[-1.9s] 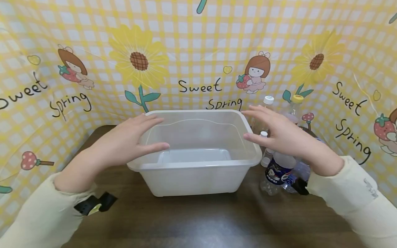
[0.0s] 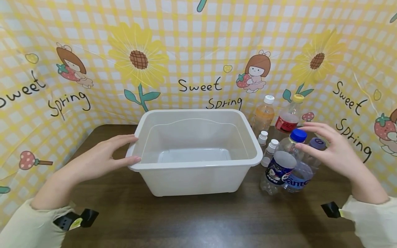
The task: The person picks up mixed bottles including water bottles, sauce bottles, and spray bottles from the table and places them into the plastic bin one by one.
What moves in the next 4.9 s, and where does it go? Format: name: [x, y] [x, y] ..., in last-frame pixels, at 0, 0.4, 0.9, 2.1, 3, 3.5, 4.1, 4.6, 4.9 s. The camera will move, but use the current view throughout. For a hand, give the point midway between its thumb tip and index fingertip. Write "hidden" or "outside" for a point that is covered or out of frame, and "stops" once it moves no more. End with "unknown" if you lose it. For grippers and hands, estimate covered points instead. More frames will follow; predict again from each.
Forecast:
Pepsi bottle with blue cap: [281, 165] [281, 166] [281, 165] [288, 145] [287, 131] [284, 113] [270, 97] [248, 102] [232, 110]
right hand: [289, 138] [286, 138] [286, 137] [298, 111] [300, 89] [296, 70] [273, 56] [249, 58] [232, 67]

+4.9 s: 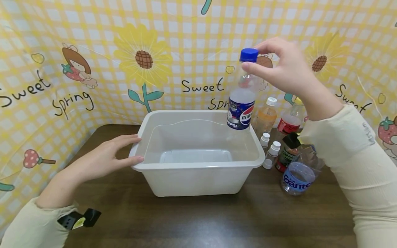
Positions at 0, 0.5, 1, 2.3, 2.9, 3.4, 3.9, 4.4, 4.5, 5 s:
Pepsi bottle with blue cap: [241, 105] [230, 109] [219, 118] [185, 131] [175, 134] stops
right hand: [239, 64] [222, 73] [210, 87] [175, 106] [165, 109] [162, 108] [162, 107] [172, 101] [174, 99] [192, 94]

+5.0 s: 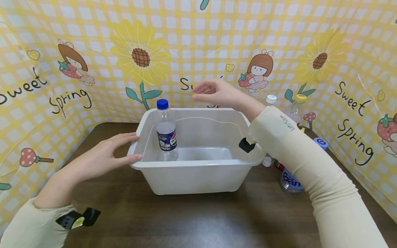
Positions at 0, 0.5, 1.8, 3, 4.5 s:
Ganten water bottle with purple cap: [292, 180] [292, 180] [292, 180] [301, 170] [302, 161]
right hand: [187, 95] [203, 97] [278, 109] [302, 142] [303, 138]

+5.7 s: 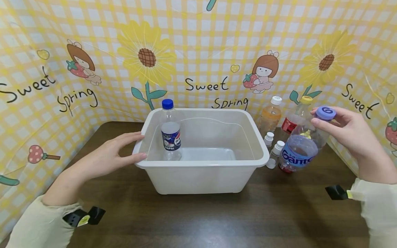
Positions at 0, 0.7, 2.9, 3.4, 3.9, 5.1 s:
Ganten water bottle with purple cap: [303, 144] [296, 125] [229, 110] [219, 115] [210, 123] [194, 135]
right hand: [302, 118] [293, 100] [218, 85] [208, 93] [200, 102] [183, 114]

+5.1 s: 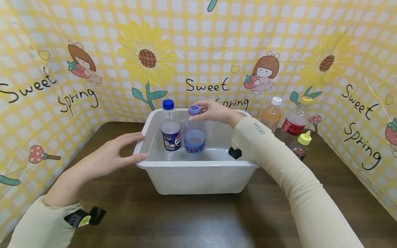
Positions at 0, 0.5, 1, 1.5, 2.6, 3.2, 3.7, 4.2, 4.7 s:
green-labeled sauce bottle with yellow nozzle: [298, 149] [298, 149] [298, 149] [298, 149] [298, 149] [298, 149] [298, 149] [298, 149] [292, 154]
right hand: [183, 115] [182, 118] [183, 118] [193, 103] [247, 102] [284, 114] [306, 124] [304, 135] [295, 142]

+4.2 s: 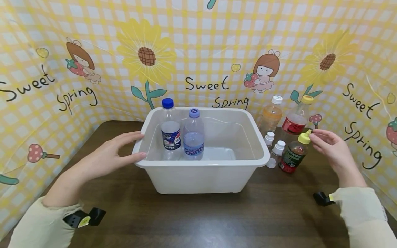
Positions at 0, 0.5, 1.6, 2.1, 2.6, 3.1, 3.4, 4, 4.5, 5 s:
green-labeled sauce bottle with yellow nozzle: [293, 154] [293, 154] [294, 153] [299, 148] [304, 141] [308, 134] [307, 131] [299, 122] [287, 114] [276, 112]
right hand: [304, 134] [295, 141] [293, 139] [299, 132] [304, 125] [309, 117] [308, 111] [300, 101] [286, 91] [273, 87]

